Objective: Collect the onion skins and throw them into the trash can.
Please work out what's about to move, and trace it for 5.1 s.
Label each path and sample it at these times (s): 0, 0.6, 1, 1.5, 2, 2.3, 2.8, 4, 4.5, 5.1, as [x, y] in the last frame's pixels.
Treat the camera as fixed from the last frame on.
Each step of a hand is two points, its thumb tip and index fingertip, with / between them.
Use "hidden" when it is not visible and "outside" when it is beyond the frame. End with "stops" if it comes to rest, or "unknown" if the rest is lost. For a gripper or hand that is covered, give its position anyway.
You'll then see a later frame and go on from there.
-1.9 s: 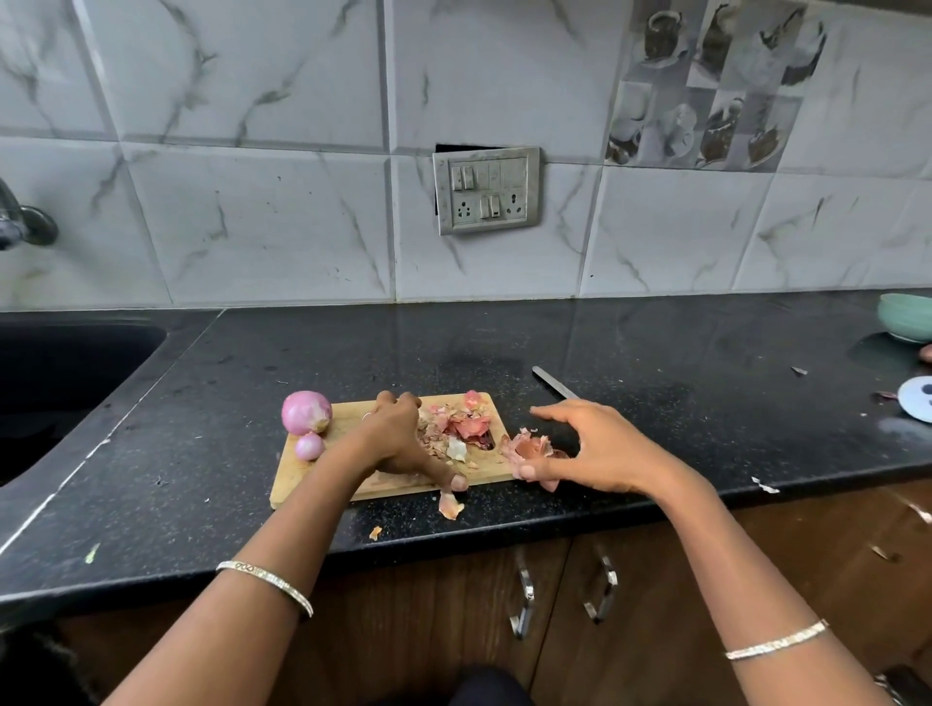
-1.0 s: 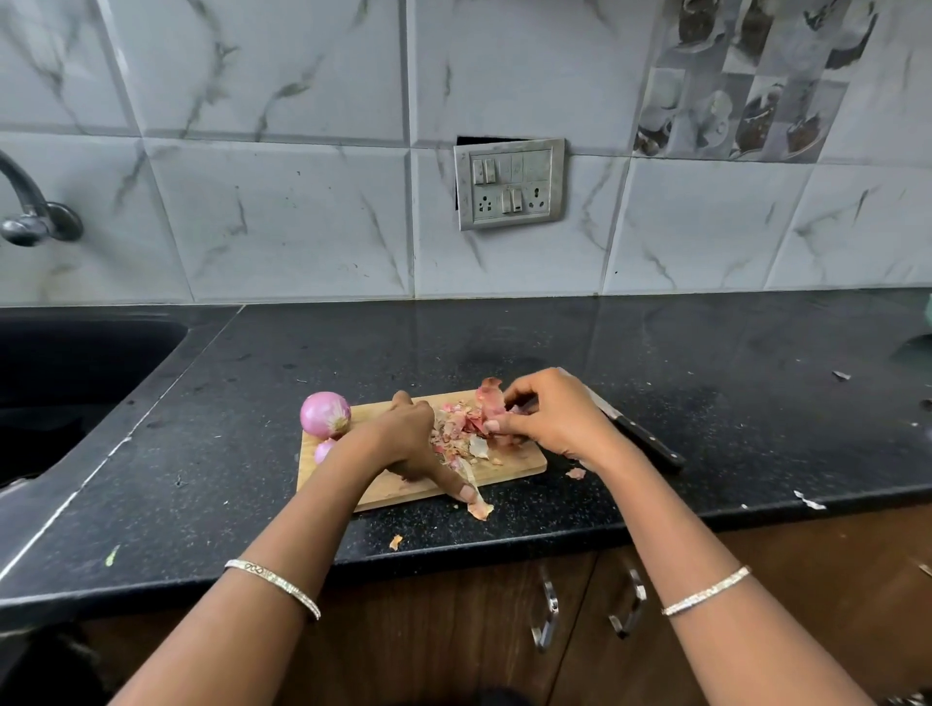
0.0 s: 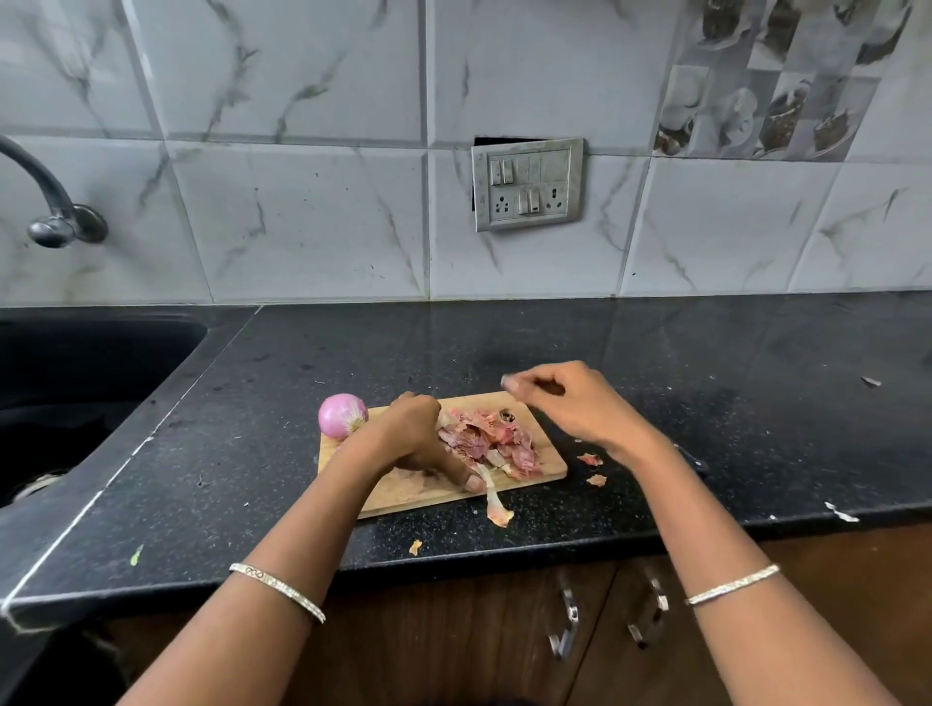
bunch of onion skins: [485, 441] [479, 435] [470, 431] [487, 407] [607, 432] [737, 544] outside outside outside outside
left hand: [478, 481]/[436, 416] [472, 469]/[450, 428] [464, 439]/[451, 432] [496, 425]/[476, 429] [621, 448]/[601, 455] [767, 566]/[740, 564] outside outside outside outside
right hand: [502, 382]/[509, 386] [483, 469]/[478, 399] [477, 435]/[467, 427] [486, 406]/[489, 402] [620, 428]/[621, 424] [765, 554]/[767, 542] outside outside outside outside

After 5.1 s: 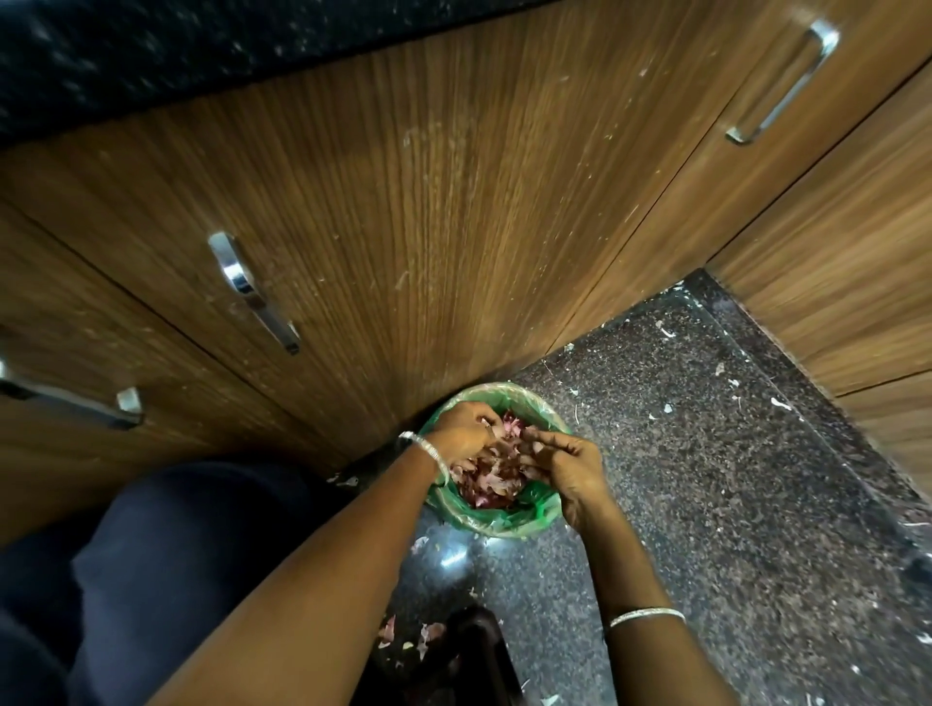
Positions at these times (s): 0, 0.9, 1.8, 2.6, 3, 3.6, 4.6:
left hand: [504, 429]/[508, 429] [389, 318]/[370, 354] outside unknown
right hand: [530, 452]/[522, 439] [455, 277]/[435, 353] outside unknown

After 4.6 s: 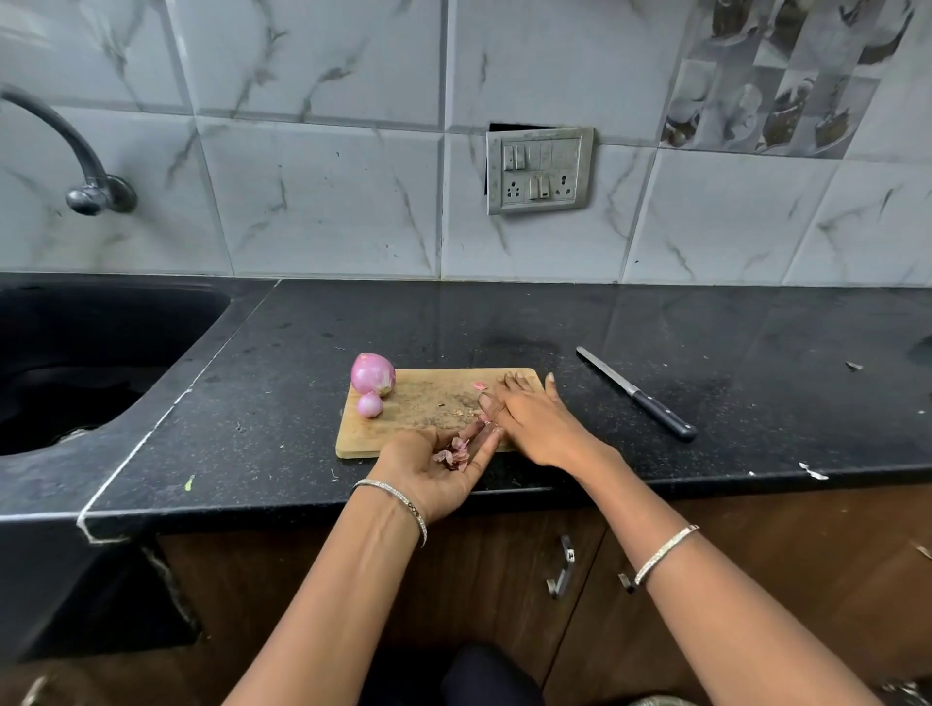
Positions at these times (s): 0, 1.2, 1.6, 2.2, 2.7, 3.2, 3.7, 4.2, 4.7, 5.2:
small onion skin scraps: [456, 453] [467, 505] [510, 532] [509, 542] stops
left hand: [452, 435]/[493, 429] [475, 479]/[512, 477] [515, 513]/[554, 516] [519, 523]/[557, 523] [517, 524]/[553, 524] [517, 526]/[552, 528] [506, 526]/[553, 533] [507, 529]/[552, 538] stops
right hand: [482, 399]/[494, 376] [442, 391]/[437, 413] [540, 383]/[526, 379] [524, 422]/[525, 409] [524, 414]/[525, 398] [517, 400]/[506, 401] [453, 420]/[449, 405] [455, 412]/[452, 405] [481, 412]/[471, 412] [496, 439]/[482, 415]

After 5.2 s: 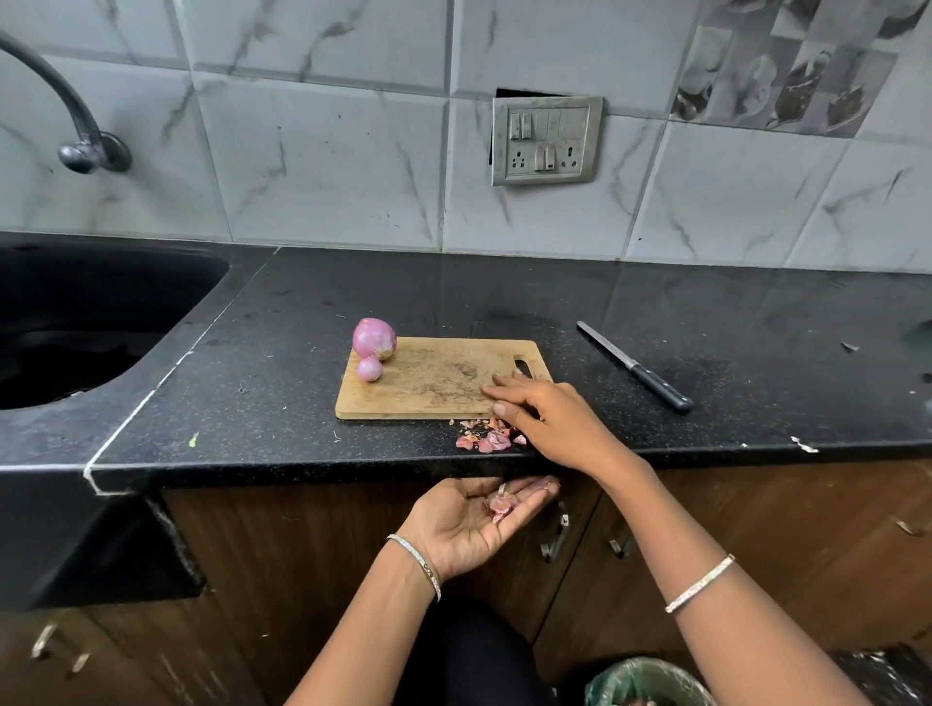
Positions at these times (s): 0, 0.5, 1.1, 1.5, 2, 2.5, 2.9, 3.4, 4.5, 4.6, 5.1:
small onion skin scraps: [502, 504] [500, 504] [494, 504] [490, 508] [486, 508] [479, 501] [474, 504] [422, 517] [468, 541] [490, 545] [660, 618]
left hand: [501, 491]/[546, 504] [500, 495]/[543, 505] [495, 486]/[526, 488] [493, 484]/[507, 480] [488, 484]/[519, 485] [490, 481]/[522, 481] [480, 482]/[511, 482] [427, 474]/[464, 478] [485, 522]/[525, 530] [506, 526]/[549, 534] [668, 593]/[709, 597]
right hand: [496, 406]/[483, 383] [492, 393]/[485, 372] [490, 401]/[474, 391] [485, 437]/[466, 417] [468, 440]/[442, 418] [492, 419]/[472, 404] [479, 432]/[456, 416] [353, 442]/[325, 426] [515, 490]/[515, 502] [566, 488]/[552, 493] [713, 602]/[698, 589]

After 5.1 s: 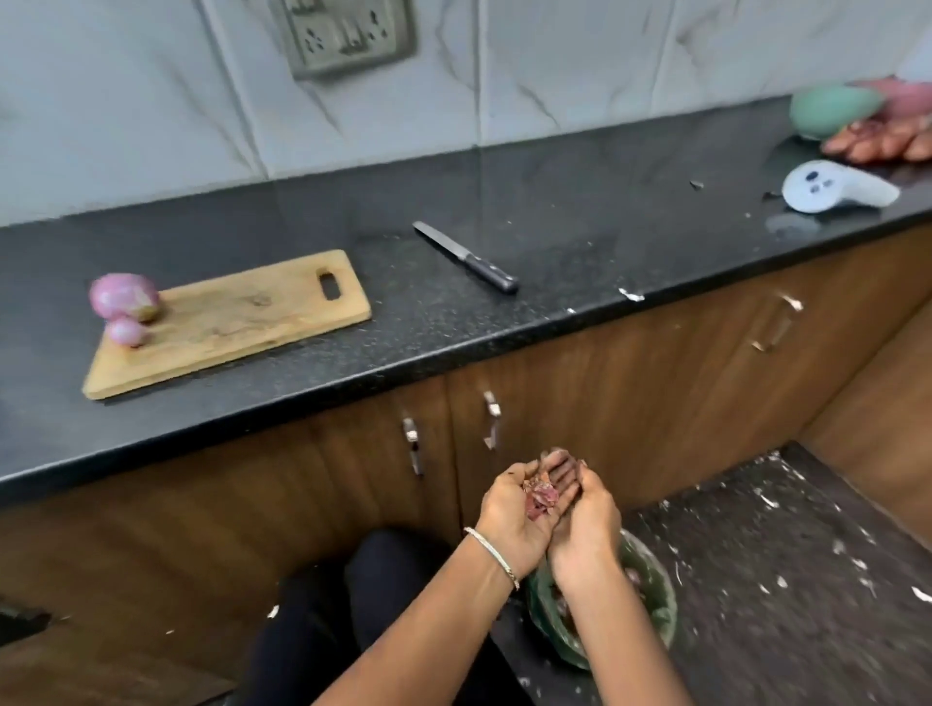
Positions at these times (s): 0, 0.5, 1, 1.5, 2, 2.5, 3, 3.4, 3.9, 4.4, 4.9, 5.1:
small onion skin scraps: [542, 495] [614, 569] [617, 576] [617, 576] [617, 576] hidden hidden hidden hidden hidden hidden hidden
black-handled knife: [466, 256] [466, 256] [466, 256] [466, 256] [466, 256] [466, 256] [466, 256] [460, 256] [335, 251] [326, 282] [315, 267] [315, 267]
left hand: [535, 473]/[568, 465] [615, 514]/[627, 538] unknown
right hand: [576, 469]/[557, 462] [643, 546]/[604, 539] [596, 509]/[595, 489] [590, 540]/[590, 523] [634, 494]/[622, 490] [495, 443]/[478, 444] [445, 276]/[444, 272] [463, 256]/[481, 254] [337, 261]/[351, 260] [320, 300]/[346, 279] [111, 309]/[93, 269] [100, 310]/[92, 275]

